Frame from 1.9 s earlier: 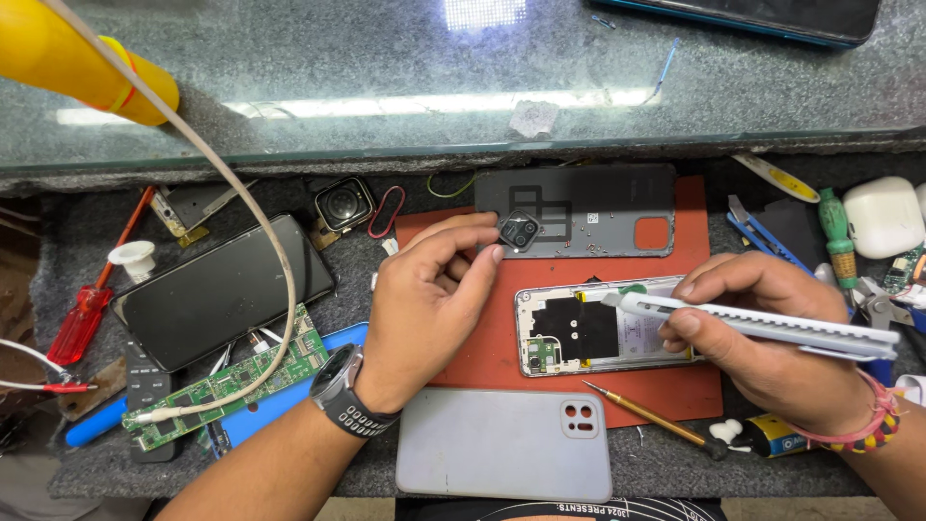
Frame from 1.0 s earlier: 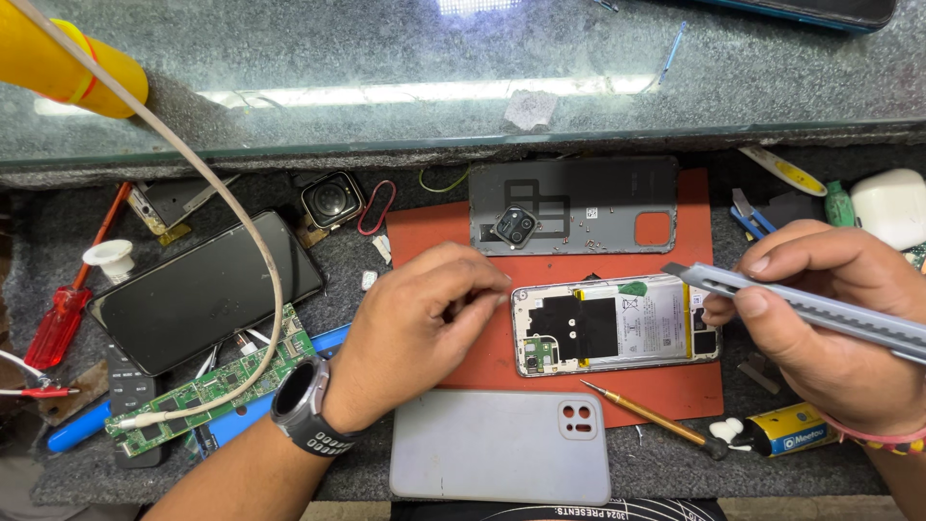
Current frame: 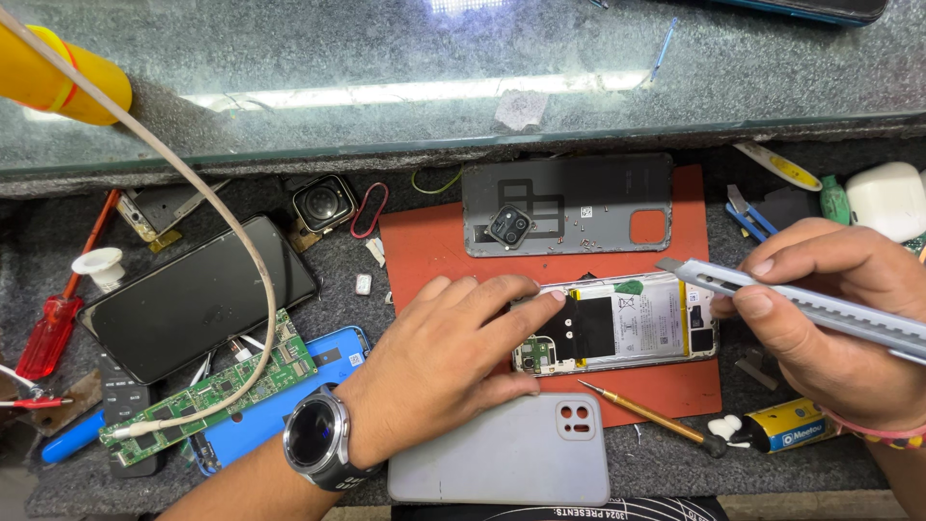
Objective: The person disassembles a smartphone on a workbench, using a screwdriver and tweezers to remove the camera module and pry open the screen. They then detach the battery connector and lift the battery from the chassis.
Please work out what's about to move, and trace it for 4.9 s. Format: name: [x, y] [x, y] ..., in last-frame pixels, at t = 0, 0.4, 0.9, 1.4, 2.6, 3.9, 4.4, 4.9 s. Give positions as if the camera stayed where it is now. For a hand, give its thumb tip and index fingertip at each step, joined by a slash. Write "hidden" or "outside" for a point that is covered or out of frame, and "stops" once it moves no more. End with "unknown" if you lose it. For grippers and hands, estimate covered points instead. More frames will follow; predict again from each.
grey utility knife: [807, 304] [816, 300] [838, 296] [845, 294] [759, 332] stops
smartphone without back cover: [615, 323] [615, 322] [615, 321] [610, 326] [603, 341] [569, 362] stops
left hand: [530, 393]/[558, 299] [533, 386]/[563, 298] [524, 384]/[544, 314] [521, 382]/[510, 336] [521, 390]/[529, 368] [570, 402]/[584, 336] [570, 400]/[584, 329] [572, 394]/[574, 338]
right hand: [753, 293]/[772, 269] [763, 285]/[784, 266] [768, 280]/[791, 259] [787, 276]/[799, 257] [682, 358]/[679, 312] [622, 471]/[673, 490] [635, 471]/[665, 479] [632, 479]/[654, 473]

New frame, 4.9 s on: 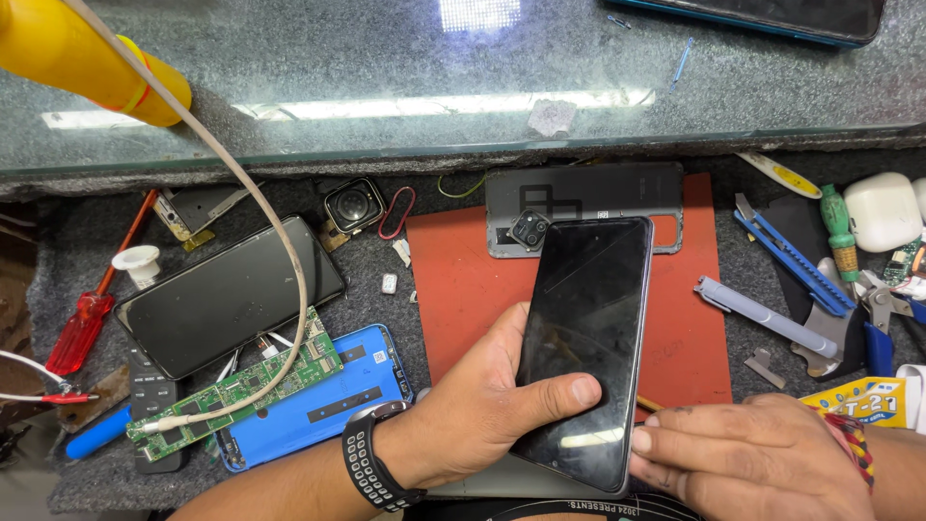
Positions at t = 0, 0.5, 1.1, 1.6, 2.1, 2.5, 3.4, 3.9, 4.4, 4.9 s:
smartphone without back cover: [582, 353] [578, 345] [538, 304] [522, 288] [533, 291] [561, 318] [564, 325] [570, 334] [569, 336] [597, 380]
white SIM tray: hidden hidden [613, 379] [607, 345] [638, 238] stops
left hand: [591, 386]/[589, 335] [591, 383]/[572, 316] [559, 344]/[533, 286] [547, 322]/[508, 267] [549, 326]/[526, 274] [572, 351]/[561, 293] [574, 355]/[563, 299] [579, 367]/[568, 302] [576, 366]/[572, 304] [576, 438]/[594, 352]
right hand: [647, 468]/[670, 461] [638, 489]/[629, 460] [647, 396]/[662, 389] [627, 343]/[611, 337] [656, 278]/[677, 262] [644, 453]/[692, 473] [660, 458]/[659, 439] [635, 449]/[653, 443] [623, 433]/[692, 432] [685, 314]/[756, 342]

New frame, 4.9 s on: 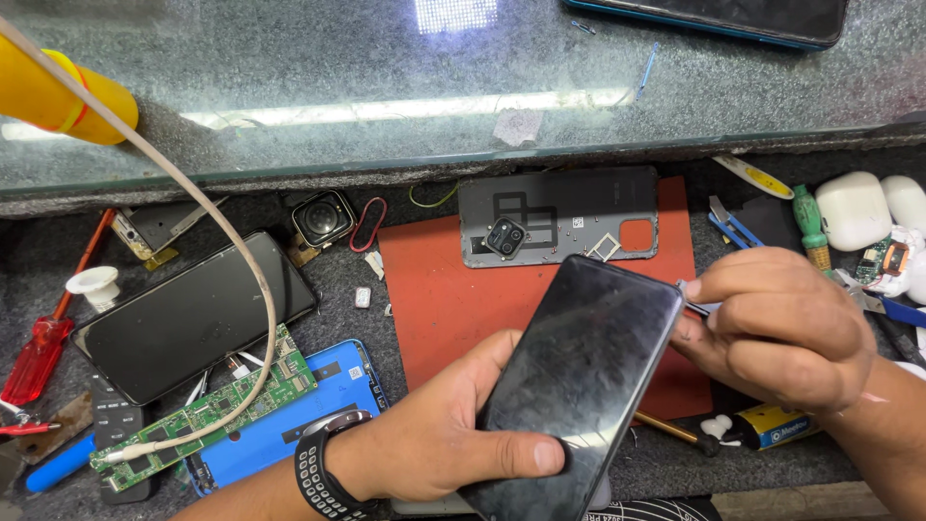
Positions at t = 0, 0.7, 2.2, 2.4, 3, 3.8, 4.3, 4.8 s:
left hand: [552, 453]/[572, 361] [560, 435]/[599, 349] [569, 453]/[604, 368] [573, 420]/[595, 346] [571, 408]/[580, 339] [569, 411]/[575, 338] [567, 449]/[593, 362] [560, 434]/[598, 366]
right hand: [660, 321]/[729, 348] [656, 319]/[700, 344] [649, 457]/[669, 455] [636, 478]/[643, 465] [645, 491]/[635, 465] [622, 477]/[628, 467] [635, 376]/[688, 369] [637, 330]/[701, 336]

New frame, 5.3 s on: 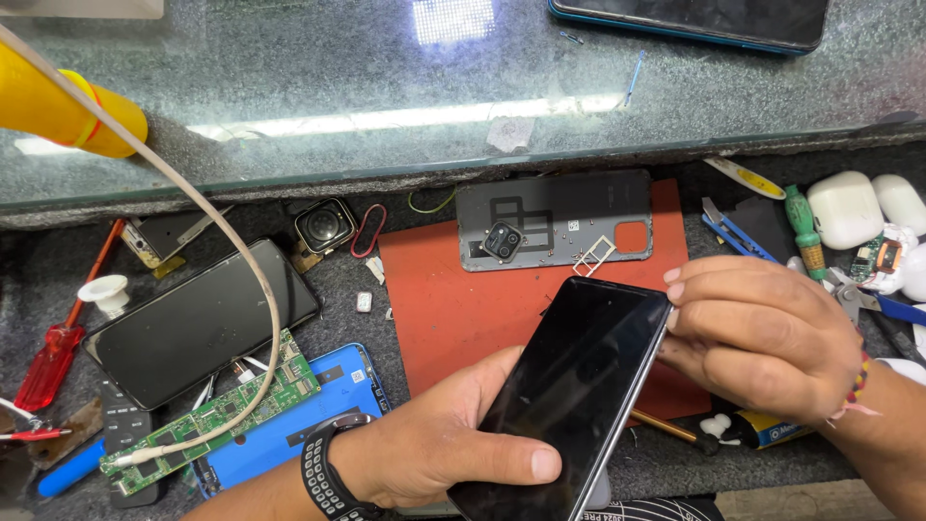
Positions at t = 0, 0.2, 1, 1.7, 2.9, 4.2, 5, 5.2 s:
smartphone without back cover: [561, 402] [550, 395] [549, 402] [544, 414] [547, 423] [533, 422] [543, 415] [543, 415]
left hand: [549, 458]/[590, 384] [549, 413]/[562, 347] [568, 467]/[566, 357] [563, 442]/[578, 394] [550, 449]/[593, 394] [518, 356]/[594, 399] [550, 391]/[598, 392] [559, 403]/[594, 380]
right hand: [638, 332]/[694, 342] [635, 349]/[669, 340] [606, 383]/[662, 380] [604, 378]/[686, 358] [605, 381]/[697, 357] [609, 365]/[665, 333] [602, 345]/[660, 319] [601, 342]/[663, 321]

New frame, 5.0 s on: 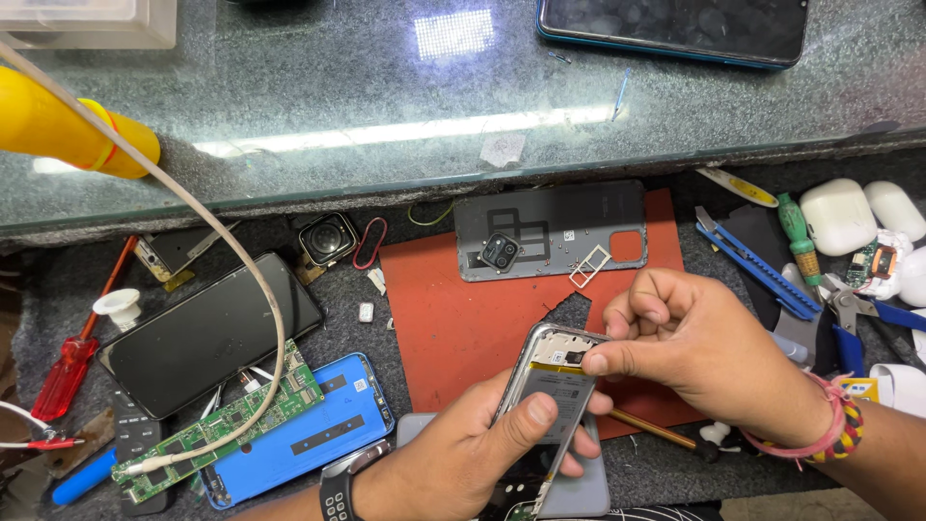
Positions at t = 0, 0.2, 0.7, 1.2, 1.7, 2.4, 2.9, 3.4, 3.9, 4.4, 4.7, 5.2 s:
smartphone without back cover: [543, 424] [542, 424] [521, 379] [573, 358] [580, 382] [591, 398] [587, 393] [572, 385] [580, 391] [572, 412] [569, 415] [560, 395]
left hand: [546, 399]/[597, 400] [557, 412]/[592, 389] [517, 363]/[555, 333] [448, 319]/[557, 335] [548, 371]/[581, 340] [564, 390]/[565, 335] [562, 387]/[584, 334] [544, 371]/[581, 336] [553, 373]/[589, 332] [550, 385]/[598, 363] [557, 397]/[600, 385] [551, 400]/[590, 368]
right hand: [601, 353]/[658, 327] [600, 350]/[662, 329] [590, 384]/[606, 338] [622, 352]/[616, 313] [594, 433]/[645, 429] [638, 515]/[611, 485] [595, 480]/[616, 464] [597, 404]/[661, 365] [589, 451]/[631, 401] [621, 418]/[640, 399] [618, 400]/[622, 366] [603, 398]/[583, 356]

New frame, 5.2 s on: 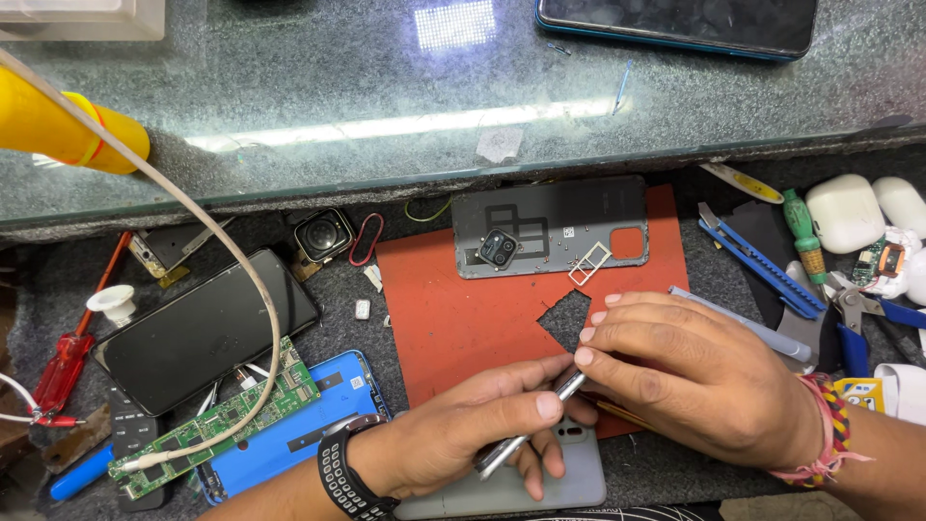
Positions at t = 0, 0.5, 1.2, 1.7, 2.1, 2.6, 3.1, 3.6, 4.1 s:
smartphone without back cover: [560, 394] [559, 394] [567, 414] [576, 412] [582, 413] [580, 403] [574, 395] [564, 373] [548, 368]
left hand: [550, 399]/[591, 366] [549, 396]/[591, 369] [566, 413]/[588, 370] [578, 433]/[600, 376] [579, 442]/[593, 367] [572, 426]/[585, 362] [560, 408]/[582, 368] [536, 382]/[574, 360] [519, 358]/[582, 373]
right hand: [604, 397]/[583, 354] [592, 393]/[580, 363] [594, 400]/[620, 376] [623, 424]/[631, 389] [616, 411]/[645, 382] [615, 401]/[659, 369] [617, 379]/[669, 342] [634, 348]/[690, 319] [621, 335]/[686, 304]

